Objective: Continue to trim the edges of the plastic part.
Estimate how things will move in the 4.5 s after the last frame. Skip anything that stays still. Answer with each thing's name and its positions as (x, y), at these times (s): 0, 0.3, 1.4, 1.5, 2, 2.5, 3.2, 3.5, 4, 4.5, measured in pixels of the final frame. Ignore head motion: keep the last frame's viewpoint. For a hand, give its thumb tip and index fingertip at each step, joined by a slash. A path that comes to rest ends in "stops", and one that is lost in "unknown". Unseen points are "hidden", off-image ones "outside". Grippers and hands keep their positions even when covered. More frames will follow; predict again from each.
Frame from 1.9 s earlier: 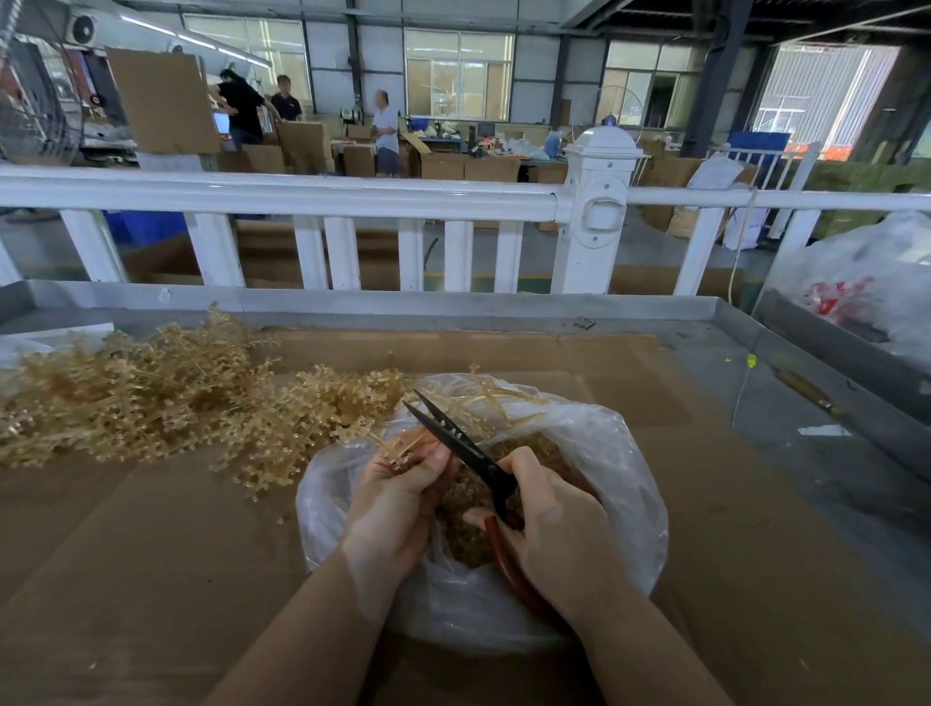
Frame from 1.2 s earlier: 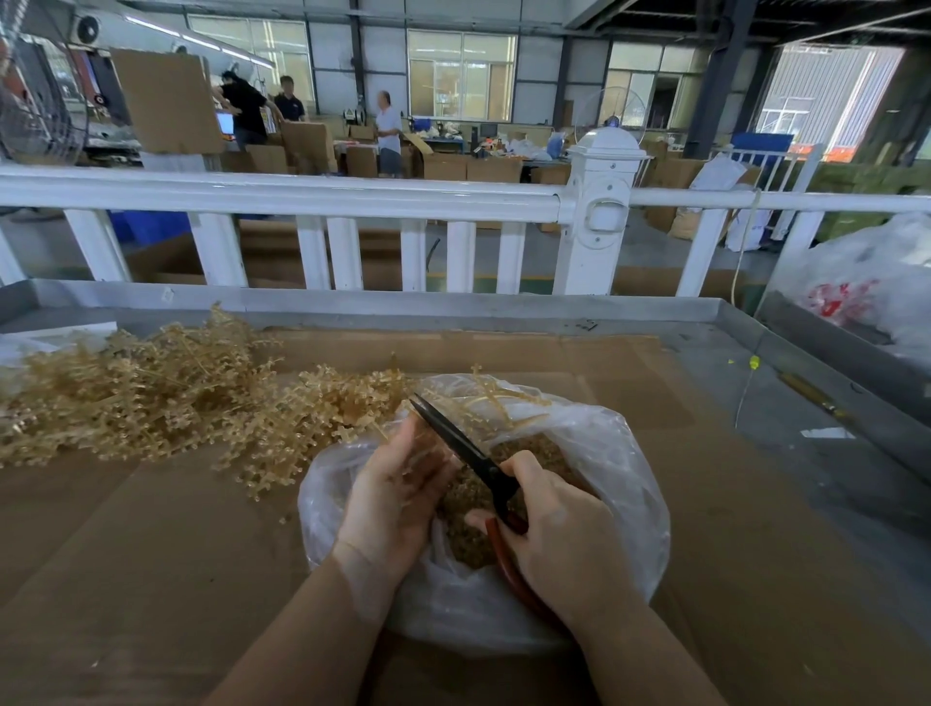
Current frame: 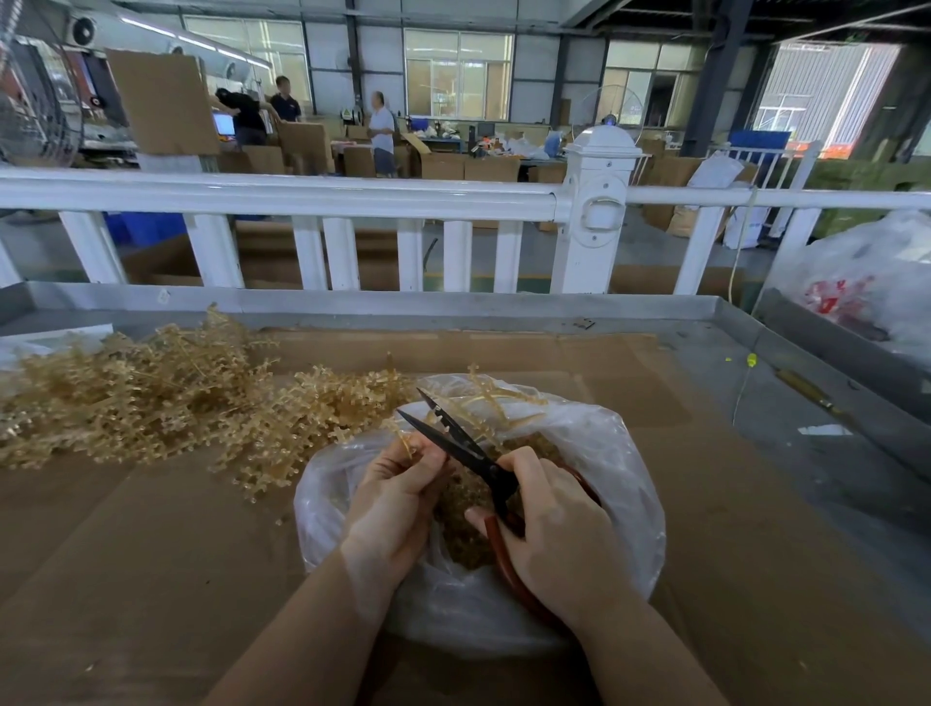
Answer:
amber plastic sprue with small parts: (429, 441) (442, 442) (446, 455) (446, 455) (441, 455) (425, 451) (423, 451) (422, 450) (419, 443) (432, 429)
left hand: (444, 453)/(453, 434) (459, 462)/(468, 448) (464, 457)/(465, 454) (462, 456)/(465, 453) (458, 457)/(458, 447) (433, 440)/(441, 428) (436, 442)/(435, 435) (438, 442)/(438, 436) (423, 431)/(434, 426) (442, 426)/(451, 414)

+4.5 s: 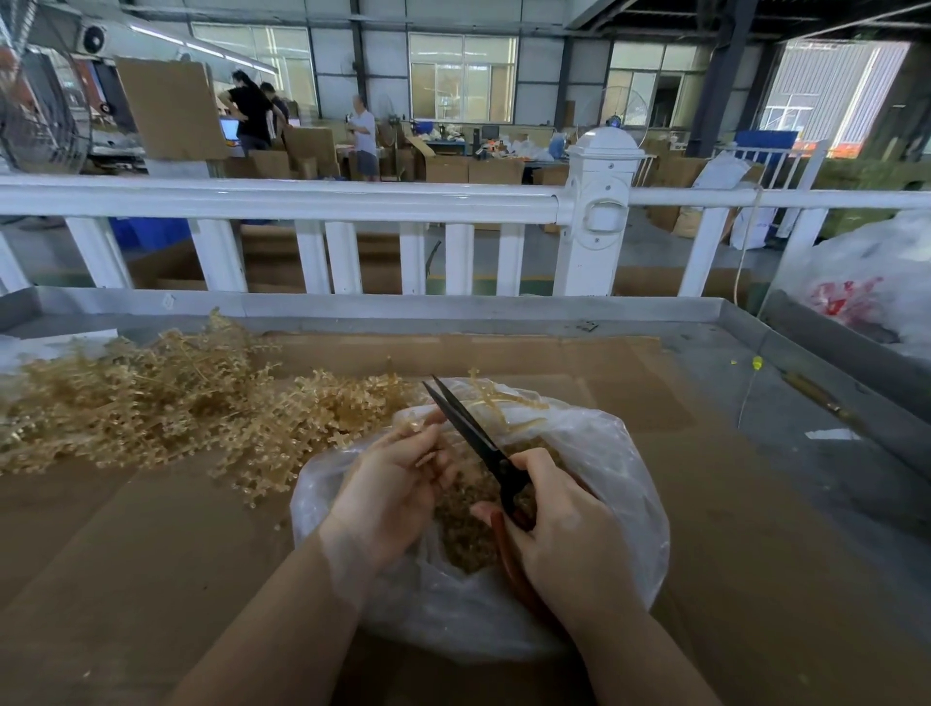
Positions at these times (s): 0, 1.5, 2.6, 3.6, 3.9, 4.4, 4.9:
black scissors with red handles: (503, 470) (490, 479) stops
amber plastic sprue with small parts: (432, 434) (414, 409) (410, 412) (406, 411) (408, 433) (430, 446) (436, 445)
left hand: (441, 431)/(451, 418) (423, 443)/(417, 421) (422, 443)/(408, 433) (432, 453)/(421, 438) (420, 448)/(415, 436) (430, 458)/(436, 443) (437, 464)/(439, 447)
right hand: (475, 498)/(500, 468) (466, 517)/(488, 473) stops

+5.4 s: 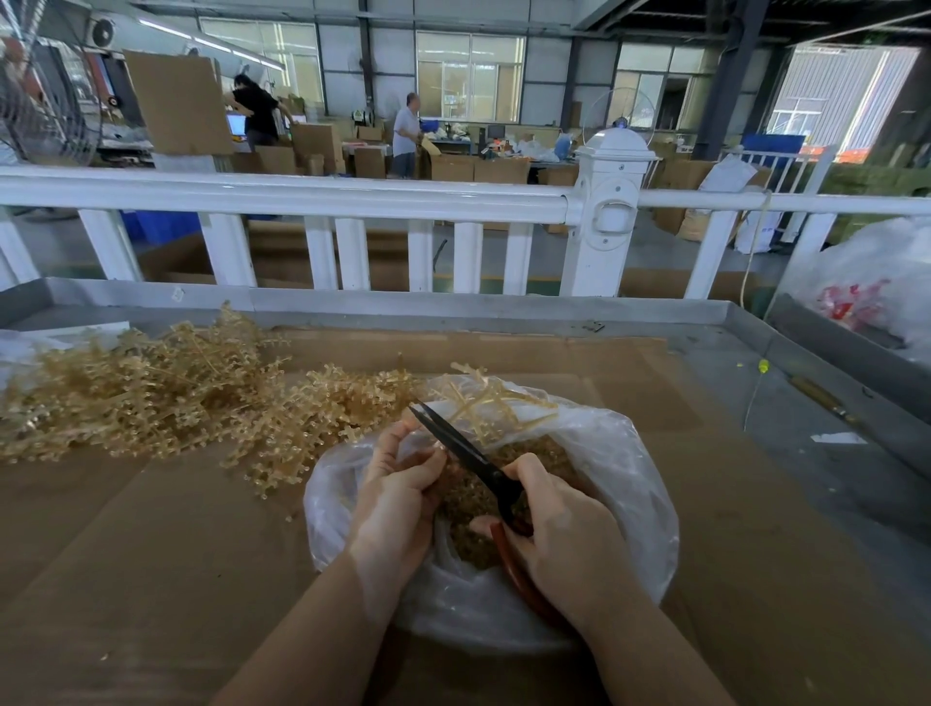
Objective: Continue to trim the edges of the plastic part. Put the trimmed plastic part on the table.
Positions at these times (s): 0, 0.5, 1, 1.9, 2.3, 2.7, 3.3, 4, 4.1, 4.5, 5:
black scissors with red handles: (499, 483) (509, 476) (505, 476) (501, 478) (500, 480) (499, 481) (500, 481) (523, 462) (527, 461) (534, 454) (535, 455)
amber plastic sprue with small parts: (454, 426) (449, 443) (443, 440) (455, 438) (457, 439) (450, 439) (455, 441) (441, 404) (457, 392) (499, 393) (511, 397)
left hand: (443, 461)/(438, 419) (437, 435)/(449, 436) (435, 441)/(433, 435) (451, 456)/(452, 441) (451, 450)/(449, 436) (440, 442)/(437, 437) (453, 444)/(448, 444) (438, 397)/(428, 390) (445, 384)/(449, 381) (482, 405)/(492, 371) (488, 403)/(499, 404)
right hand: (466, 515)/(495, 476) (477, 508)/(507, 470) (476, 510)/(503, 466) (472, 509)/(499, 470) (470, 512)/(498, 466) (472, 512)/(498, 476) (469, 510)/(495, 465) (495, 482)/(523, 456) (497, 485)/(528, 455) (501, 476)/(531, 452) (504, 472)/(531, 449)

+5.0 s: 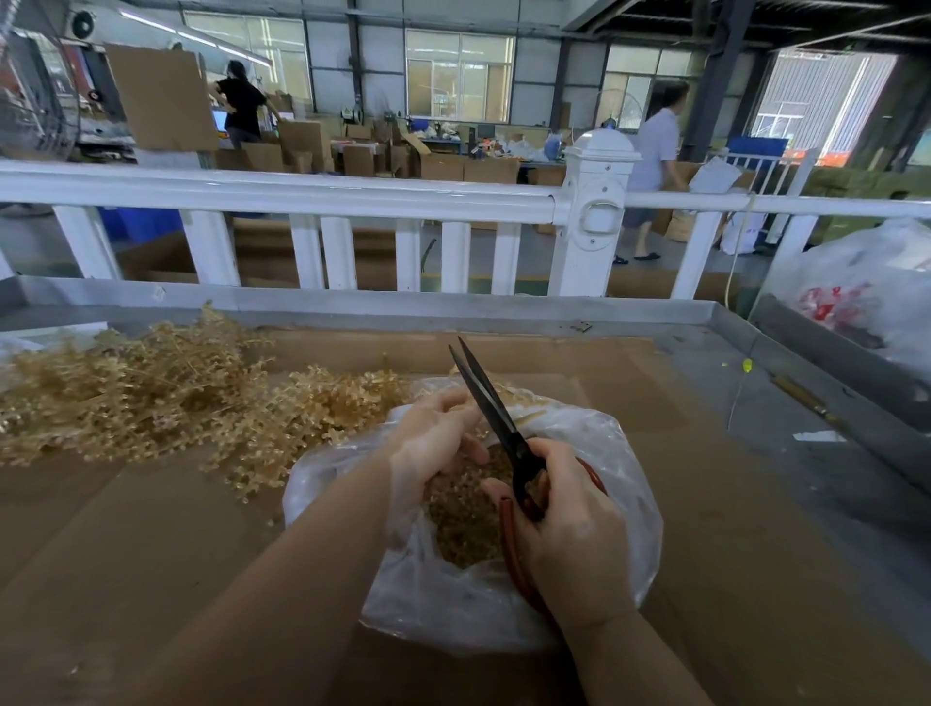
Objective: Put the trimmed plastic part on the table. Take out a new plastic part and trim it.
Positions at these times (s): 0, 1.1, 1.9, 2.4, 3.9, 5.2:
black scissors with red handles: (521, 456) (507, 461) (506, 463) (513, 457) (512, 459) (500, 464)
amber plastic sprue with small parts: hidden (317, 391) (311, 332) (398, 387) (409, 439) (389, 412)
left hand: (474, 403)/(485, 404) (324, 392)/(317, 381) (299, 324)/(298, 339) (385, 379)/(398, 376) (429, 442)/(396, 414) (419, 420)/(397, 424)
right hand: (490, 473)/(517, 450) (483, 482)/(504, 456) (480, 489)/(504, 456) (488, 486)/(512, 457) (486, 486)/(513, 450) (469, 500)/(497, 457)

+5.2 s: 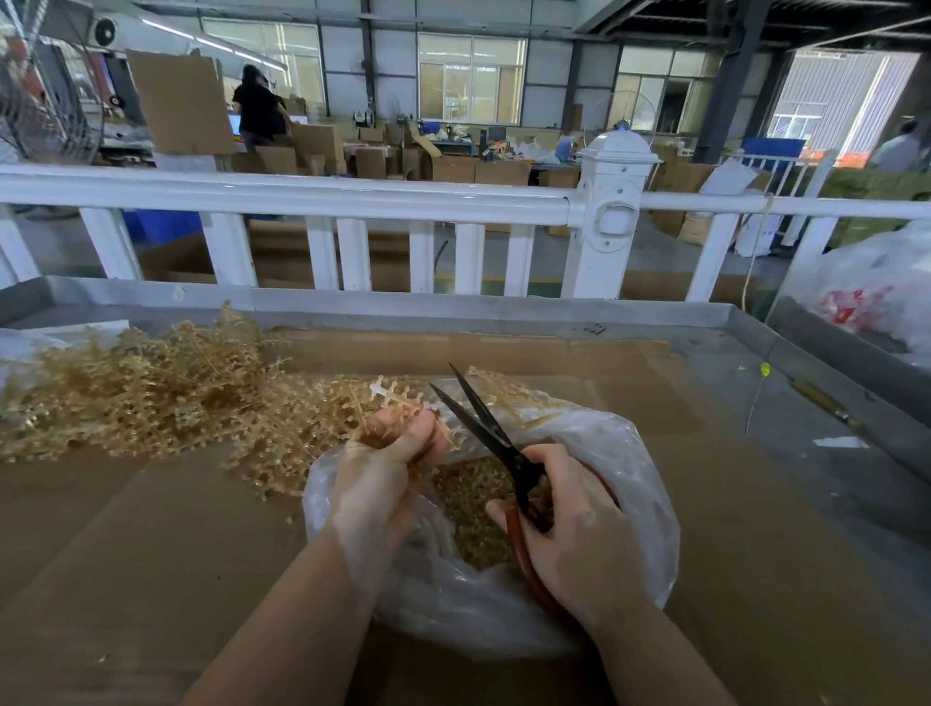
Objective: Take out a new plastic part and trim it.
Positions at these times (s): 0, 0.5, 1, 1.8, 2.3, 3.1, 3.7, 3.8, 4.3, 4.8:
black scissors with red handles: (516, 464) (509, 468) (508, 470) (510, 471) (506, 475) (509, 473) (511, 471) (511, 470) (512, 473) (503, 478)
amber plastic sprue with small parts: (406, 412) (399, 407) (404, 408) (404, 406) (411, 410) (419, 412) (422, 409) (424, 408) (423, 415) (401, 415)
left hand: (435, 420)/(413, 424) (433, 410)/(422, 407) (438, 415)/(430, 410) (439, 419)/(433, 410) (434, 422)/(425, 413) (465, 448)/(437, 407) (462, 446)/(447, 406) (468, 449)/(450, 413) (474, 457)/(450, 406) (430, 427)/(430, 411)
right hand: (486, 500)/(514, 458) (484, 509)/(506, 462) (482, 508)/(504, 463) (481, 509)/(504, 467) (478, 508)/(504, 476) (480, 507)/(508, 475) (484, 509)/(506, 465) (484, 508)/(506, 464) (480, 503)/(509, 470) (475, 507)/(502, 469)

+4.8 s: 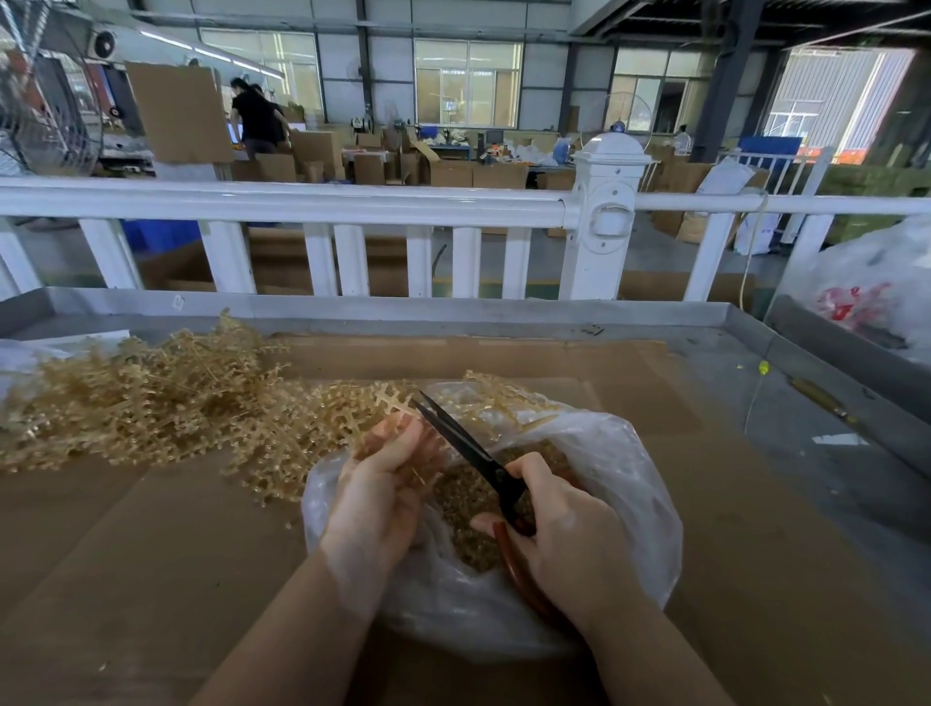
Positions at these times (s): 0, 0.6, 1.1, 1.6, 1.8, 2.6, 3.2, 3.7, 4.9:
amber plastic sprue with small parts: (399, 419) (408, 435) (408, 435) (415, 439) (415, 439) (422, 444) stops
left hand: (427, 431)/(428, 415) (440, 454)/(427, 429) (442, 458)/(431, 438) (441, 454)/(438, 447) (441, 456)/(443, 449) (447, 457)/(456, 449) (451, 457)/(461, 450) (439, 455)/(445, 445) (445, 459)/(450, 450)

